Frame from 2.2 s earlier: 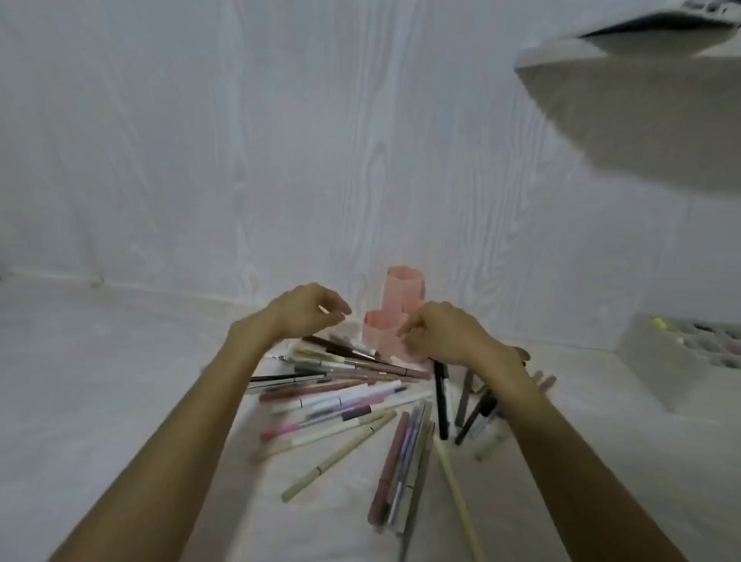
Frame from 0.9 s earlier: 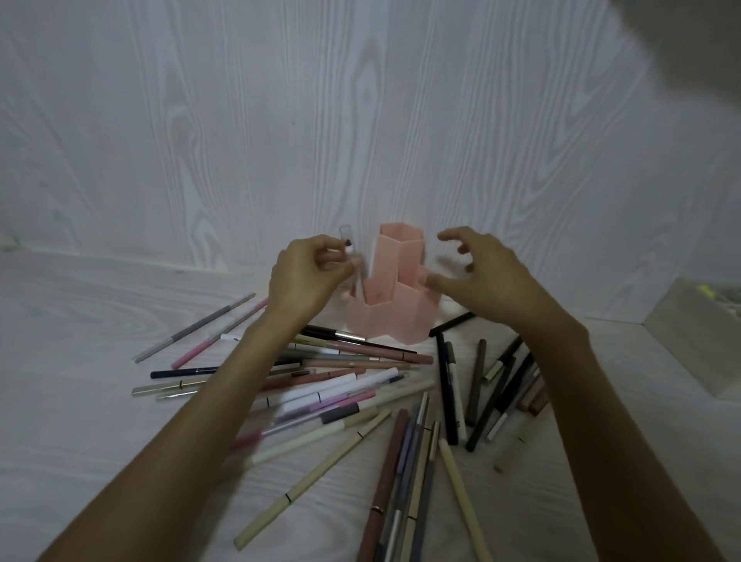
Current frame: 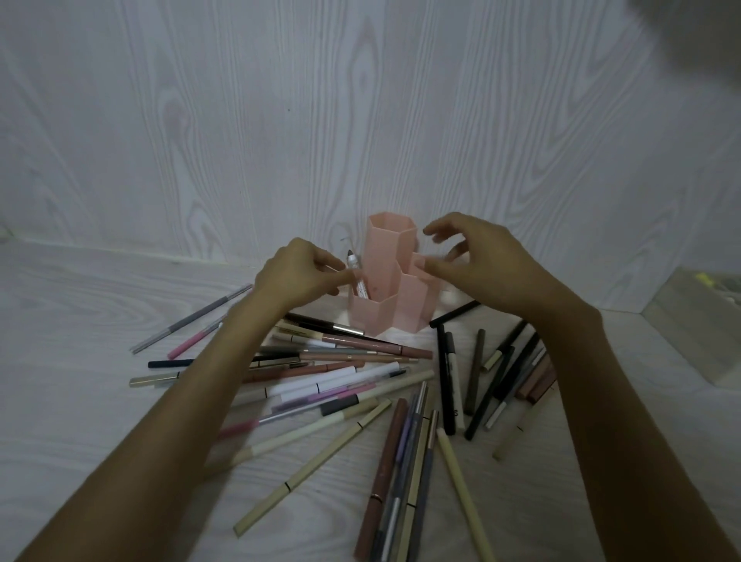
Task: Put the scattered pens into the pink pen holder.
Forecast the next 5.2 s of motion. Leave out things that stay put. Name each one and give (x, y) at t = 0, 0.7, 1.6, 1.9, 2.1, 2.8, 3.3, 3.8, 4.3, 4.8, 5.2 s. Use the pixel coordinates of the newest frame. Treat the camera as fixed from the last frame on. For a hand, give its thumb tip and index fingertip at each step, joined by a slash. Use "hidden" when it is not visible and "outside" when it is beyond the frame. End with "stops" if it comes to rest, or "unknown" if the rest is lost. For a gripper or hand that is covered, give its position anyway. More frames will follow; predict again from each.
dusty pink pen: (382, 345) (381, 305) (374, 253) (368, 263) (361, 260) stops
slim rose-gold pen: (353, 357) (353, 357) (353, 357) (353, 357) (353, 357) (358, 361) (363, 346) (377, 240) (377, 252) (368, 260) (368, 260)
thin black pencil: (214, 363) (214, 363) (214, 363) (214, 363) (214, 363) (214, 363) (214, 379) (230, 376) (227, 371) (196, 338) (189, 299)
left hand: (364, 272)/(348, 270) (375, 316)/(392, 301) (384, 262)/(367, 259) (384, 279)/(362, 276) (378, 268)/(349, 273) (230, 354)/(250, 345) (230, 362)/(236, 357) (248, 355)/(250, 353) (237, 353)/(244, 348) (236, 315)/(236, 313) (195, 279)/(196, 265)
right hand: (412, 258)/(418, 227) (401, 314)/(395, 317) (414, 279)/(393, 279) (418, 321)/(396, 326) (409, 344)/(386, 345) (403, 365)/(401, 355) (403, 335)/(401, 333) (419, 203)/(427, 174) (374, 216)/(376, 199) (367, 236)/(367, 213) (413, 289)/(396, 284)

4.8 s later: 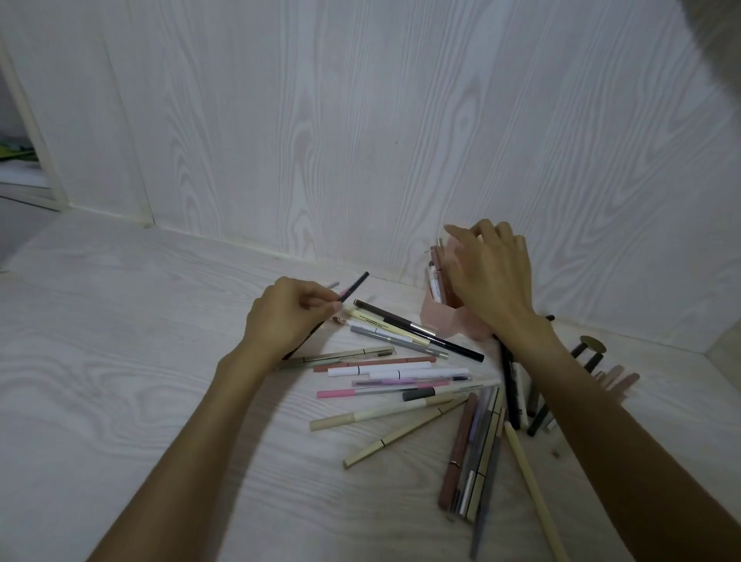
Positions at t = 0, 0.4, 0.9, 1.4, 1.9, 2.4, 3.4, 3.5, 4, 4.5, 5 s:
thin black pencil: (328, 314) (323, 284) (484, 176) (473, 231) (465, 232) stops
glossy black pen: (437, 341) (437, 341) (437, 341) (437, 341) (437, 341) (428, 334) (473, 246) (470, 243) (441, 271) stops
gray pen: (396, 341) (396, 341) (396, 341) (396, 341) (396, 341) (396, 341) (400, 340) (399, 339) (397, 340) (393, 318) (430, 244)
left hand: (341, 303)/(342, 302) (318, 271)/(317, 260) (484, 168)/(474, 154) (479, 237)/(463, 238) (457, 215)/(447, 213) (350, 314)/(358, 312) (361, 330)/(365, 328) (360, 330)/(364, 328) (360, 331)/(360, 328) (356, 314)/(362, 313) (407, 212)/(401, 201)
right hand: (453, 251)/(453, 232) (491, 300)/(475, 294) (532, 344)/(519, 329) (523, 349)/(514, 346) (476, 355)/(474, 343) (471, 353)/(468, 345) (490, 194)/(500, 195) (486, 189)/(497, 193) (463, 254)/(447, 230) (488, 265)/(476, 248) (477, 371)/(468, 354)

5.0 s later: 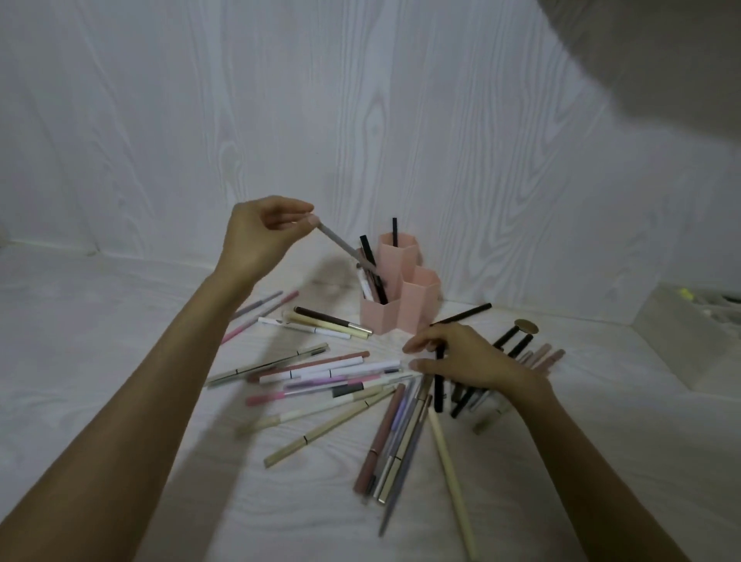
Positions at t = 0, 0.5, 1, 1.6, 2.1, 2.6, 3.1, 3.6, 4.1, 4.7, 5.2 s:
gray pen: (346, 247) (385, 269) (378, 266) stops
gold pen: (399, 450) (399, 450) (399, 450) (399, 450) (399, 450) (411, 444) (425, 449) (429, 307) (422, 209) (395, 233) (384, 233)
gold pen: (329, 428) (329, 428) (329, 428) (329, 428) (329, 428) (339, 425) (345, 426) (346, 418) (367, 400) (370, 396) (325, 339)
left hand: (318, 218)/(313, 208) (389, 235)/(379, 231) (379, 240)/(366, 224) (349, 387)/(366, 393) (355, 408)/(360, 402) (368, 405)/(359, 394) (373, 403)/(365, 394) (366, 398)/(366, 397) (372, 400)/(365, 389) (367, 395)/(363, 392) (331, 323)/(342, 320)
right hand: (407, 364)/(401, 348) (417, 375)/(408, 357) (422, 368)/(409, 356) (439, 369)/(435, 368) (411, 383)/(435, 390) (407, 384)/(432, 394) (414, 389)/(422, 391) (455, 255)/(447, 250) (448, 166)/(455, 155) (404, 223)/(401, 216) (436, 304)/(421, 295)

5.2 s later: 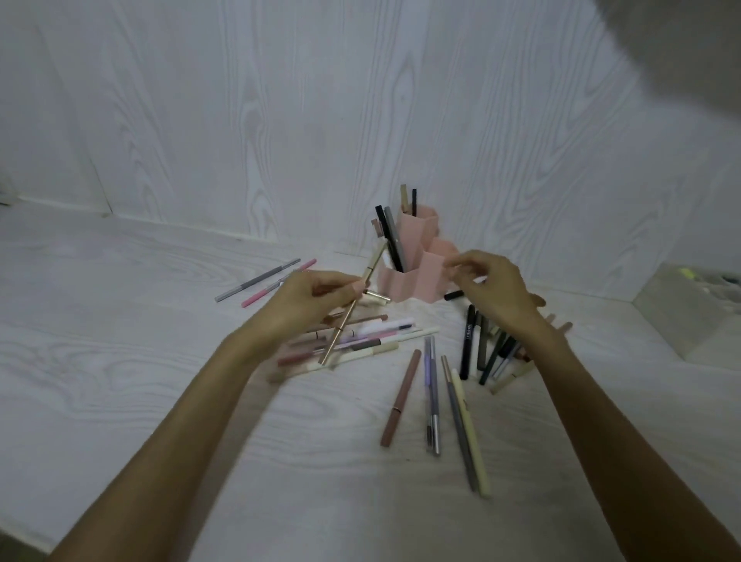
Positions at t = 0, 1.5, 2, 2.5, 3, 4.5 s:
gold pen: (354, 301) (403, 197) stops
slim white pen: (326, 294) (326, 294) (326, 294) (322, 292) (475, 148) (439, 211)
slim pink pen: (279, 283) (279, 283) (279, 283) (279, 283) (293, 274) (427, 175)
left hand: (362, 285)/(371, 283) (367, 275)/(370, 275) (301, 278)/(313, 273) (274, 276)/(279, 274) (287, 278)/(285, 272) (424, 189)/(419, 187)
right hand: (456, 273)/(442, 264) (423, 306)/(411, 302) (371, 283)/(358, 285) (355, 293)/(355, 292) (513, 126)/(535, 125) (457, 220)/(447, 208)

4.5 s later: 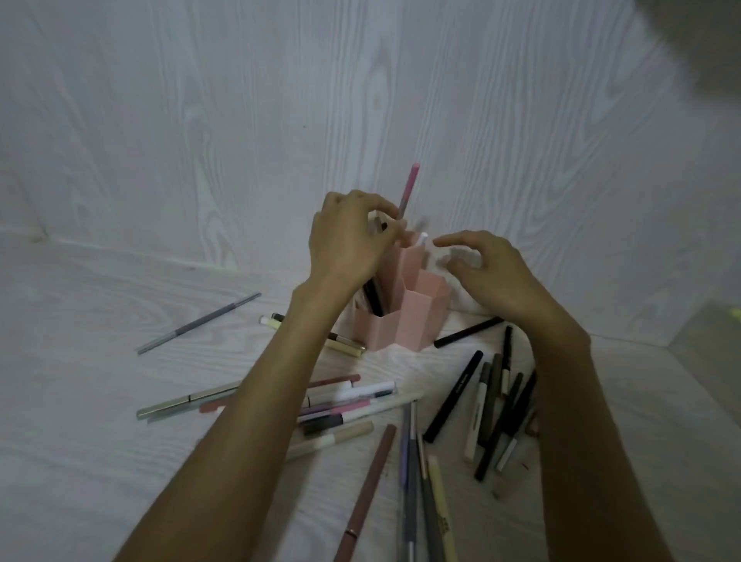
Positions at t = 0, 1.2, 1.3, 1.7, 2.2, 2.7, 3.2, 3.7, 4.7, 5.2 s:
slim pink pen: (406, 197) (395, 233) stops
slim gray pen: (199, 323) (221, 306) (213, 312) (183, 321) (143, 229) (181, 200) (336, 159) (399, 187) hidden hidden
champagne gold pen: (203, 396) (203, 396) (203, 396) (203, 396) (229, 379) (318, 254) (465, 324) (520, 330) (429, 220) (419, 235)
left hand: (403, 214)/(398, 211) (225, 314)/(223, 309) (219, 320)/(202, 312) (215, 308)/(206, 308) (210, 200)/(205, 190) (233, 196)/(230, 190) (357, 162)/(346, 163) (385, 196)/(381, 167) (264, 359)/(267, 355) (256, 364)/(259, 361)
right hand: (445, 252)/(433, 237) (351, 324)/(335, 319) (332, 333)/(323, 322) (289, 359)/(280, 355) (279, 377)/(281, 365) (348, 251)/(345, 251) (489, 286)/(480, 294) (547, 295)/(533, 306) (438, 203)/(452, 184) (411, 228)/(417, 199)

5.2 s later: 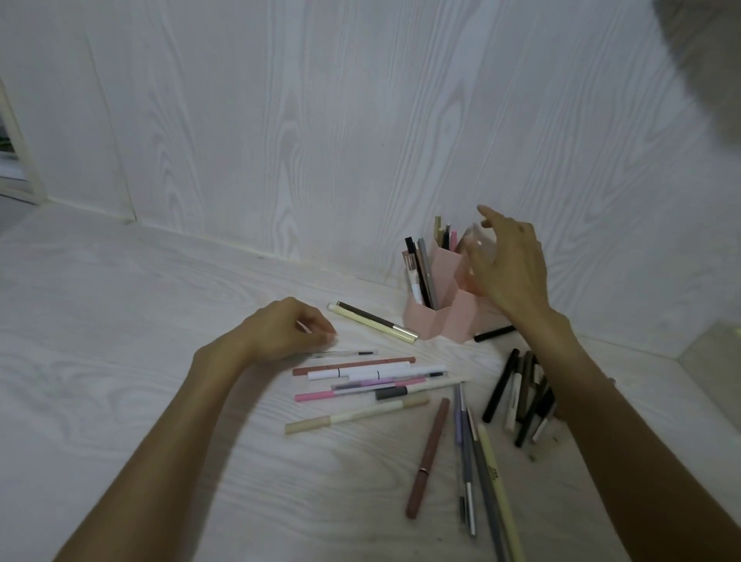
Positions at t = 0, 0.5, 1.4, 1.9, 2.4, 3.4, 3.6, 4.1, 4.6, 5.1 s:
lavender-gray pen with silver cap: (468, 461) (468, 461) (462, 450) (502, 308) (482, 221) (463, 233) (463, 233) (463, 233) hidden hidden
purple brow brush with clear cap: (460, 446) (460, 446) (460, 446) (460, 446) (454, 451) (468, 449) (480, 443) (464, 164) (480, 207) (461, 219)
left hand: (336, 339)/(336, 338) (428, 426)/(420, 414) (450, 399)/(434, 400) (443, 387)/(465, 376) (446, 405)/(465, 411) (448, 431)/(454, 425) (454, 423)/(469, 423) (489, 203)/(493, 190) (486, 237)/(473, 229) (499, 187)/(474, 167)
right hand: (472, 237)/(477, 213) (493, 418)/(476, 412) (454, 389)/(475, 392) (558, 262)/(544, 264) (506, 191)/(510, 181) (468, 399)/(458, 377) (470, 392)/(460, 378) stops

